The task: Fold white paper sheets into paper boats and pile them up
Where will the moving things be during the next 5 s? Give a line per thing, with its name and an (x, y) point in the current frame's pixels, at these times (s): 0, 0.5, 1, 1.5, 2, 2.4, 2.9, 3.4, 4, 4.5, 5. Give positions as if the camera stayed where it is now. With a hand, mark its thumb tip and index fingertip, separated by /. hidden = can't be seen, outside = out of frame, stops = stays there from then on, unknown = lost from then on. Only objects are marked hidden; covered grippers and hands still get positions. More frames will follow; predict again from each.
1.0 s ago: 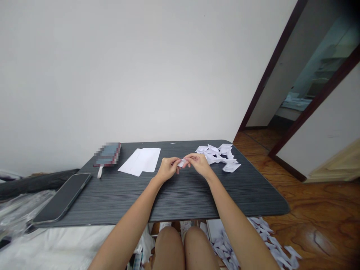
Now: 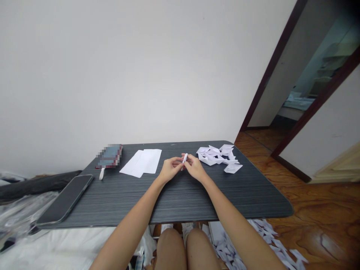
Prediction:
left hand: (185, 165)/(185, 161) (179, 159)/(177, 157) (183, 161)/(179, 155) (188, 168)/(188, 167) (189, 166)/(188, 165) (184, 164)/(185, 164) (180, 160)/(185, 158) (178, 163)/(183, 161) (182, 166)/(181, 159) (181, 163)/(182, 161) (182, 161)/(179, 148)
right hand: (184, 162)/(180, 155) (184, 159)/(181, 155) (183, 160)/(184, 156) (184, 159)/(182, 160) (186, 157)/(184, 159) (184, 161)/(181, 161) (188, 160)/(184, 159) (187, 166)/(184, 165) (186, 165)/(184, 162) stops

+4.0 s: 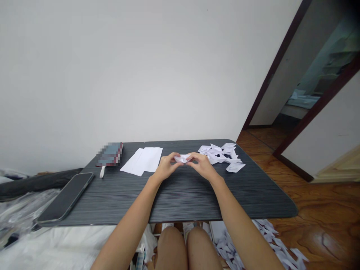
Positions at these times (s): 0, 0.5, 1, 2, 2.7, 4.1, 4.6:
white paper boat: (183, 158) (184, 157) (183, 156) (183, 157) (185, 159) (196, 156) (197, 155)
left hand: (183, 164)/(183, 158) (182, 161)/(184, 159) (183, 160)/(180, 146) (183, 161)/(183, 159) (176, 153)/(178, 162) (163, 160)/(152, 153) (155, 159)/(152, 153)
right hand: (187, 163)/(186, 160) (187, 161)/(187, 162) (186, 160)/(187, 161) (186, 159)/(191, 155) (194, 152)/(191, 161) (198, 155)/(198, 160) (187, 161)/(182, 159)

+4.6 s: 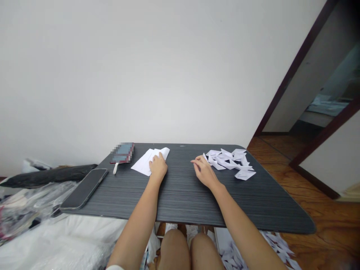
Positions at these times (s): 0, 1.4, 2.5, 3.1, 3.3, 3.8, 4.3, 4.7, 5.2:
white paper sheet: (159, 157) (189, 160) (187, 158) (186, 174) (183, 176) (181, 176) (185, 166) (186, 163) (191, 164)
left hand: (164, 160)/(161, 154) (183, 157)/(185, 160) (183, 154)/(184, 155) (172, 152)/(174, 152) (139, 150)/(136, 147) (143, 148)/(143, 145) (185, 149)/(187, 157) (184, 152)/(186, 158) (189, 154)/(190, 152)
right hand: (195, 164)/(189, 162) (195, 160)/(192, 162) (199, 163)/(192, 157) (191, 164)/(192, 166) (189, 166)/(190, 168) (187, 166)/(189, 168) (193, 157)/(193, 158) (194, 156)/(193, 158) (196, 155)/(196, 156)

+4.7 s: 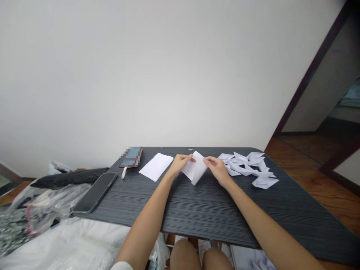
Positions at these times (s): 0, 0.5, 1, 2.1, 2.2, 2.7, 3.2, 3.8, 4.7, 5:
white paper sheet: (195, 167) (200, 169) (204, 171) (203, 173) (202, 172) (201, 170) (198, 167) (185, 155) (198, 173) (196, 167)
left hand: (193, 155)/(195, 162) (198, 157)/(200, 156) (201, 159)/(201, 164) (199, 158)/(199, 162) (197, 157)/(197, 161) (196, 156)/(196, 160) (193, 153)/(193, 157) (175, 146)/(176, 149) (200, 161)/(199, 165) (177, 146)/(180, 147)
right hand: (204, 160)/(203, 162) (206, 159)/(206, 160) (208, 157)/(207, 159) (206, 159)/(206, 160) (206, 158)/(206, 158) (208, 158)/(209, 161) (203, 164)/(201, 167) (194, 183)/(195, 185) (204, 166)/(201, 171) (208, 165)/(208, 171)

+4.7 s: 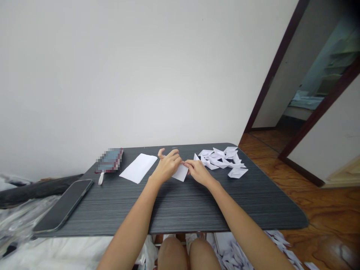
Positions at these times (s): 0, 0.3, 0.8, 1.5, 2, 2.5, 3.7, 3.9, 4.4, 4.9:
white paper sheet: (180, 172) (179, 166) (183, 159) (183, 157) (184, 151) (185, 154) (187, 170) (187, 169) (185, 169) (188, 165)
left hand: (181, 160)/(181, 163) (158, 147)/(161, 147) (175, 157)/(178, 153) (172, 157)/(180, 156) (176, 156)/(179, 154) (177, 156)/(178, 155) (183, 164)/(183, 165) (182, 159)/(183, 157) (181, 157)/(180, 163) (185, 161)/(184, 167)
right hand: (185, 164)/(183, 169) (190, 162)/(189, 169) (185, 170)/(184, 153) (191, 159)/(183, 158) (191, 157)/(188, 155) (191, 156)/(191, 158) (188, 161)/(186, 159) (189, 159)/(188, 158) (188, 159)/(186, 158) (191, 156)/(190, 156)

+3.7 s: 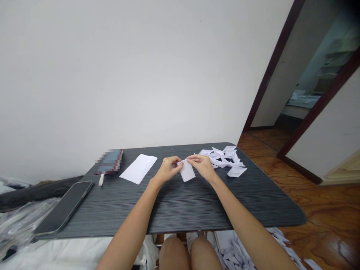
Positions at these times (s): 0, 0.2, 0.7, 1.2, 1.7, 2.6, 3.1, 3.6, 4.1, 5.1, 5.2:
white paper sheet: (187, 170) (187, 169) (185, 169) (188, 165) (193, 164) (187, 165) (187, 164) (187, 163) (187, 163) (187, 167) (187, 167)
left hand: (183, 164)/(183, 165) (182, 159)/(183, 157) (181, 157)/(180, 163) (185, 161)/(184, 167) (193, 171)/(187, 170) (181, 159)/(181, 158) (181, 159)/(180, 159) (181, 159)/(180, 159) (180, 159)/(181, 160) (183, 162)/(182, 163) (183, 162)/(182, 163)
right hand: (187, 161)/(186, 159) (189, 159)/(188, 158) (188, 159)/(186, 159) (191, 156)/(190, 156) (196, 153)/(196, 153) (190, 160)/(187, 153) (186, 162)/(185, 158) (187, 162)/(183, 158) (189, 163)/(183, 162) (190, 168)/(182, 168) (190, 168)/(182, 168)

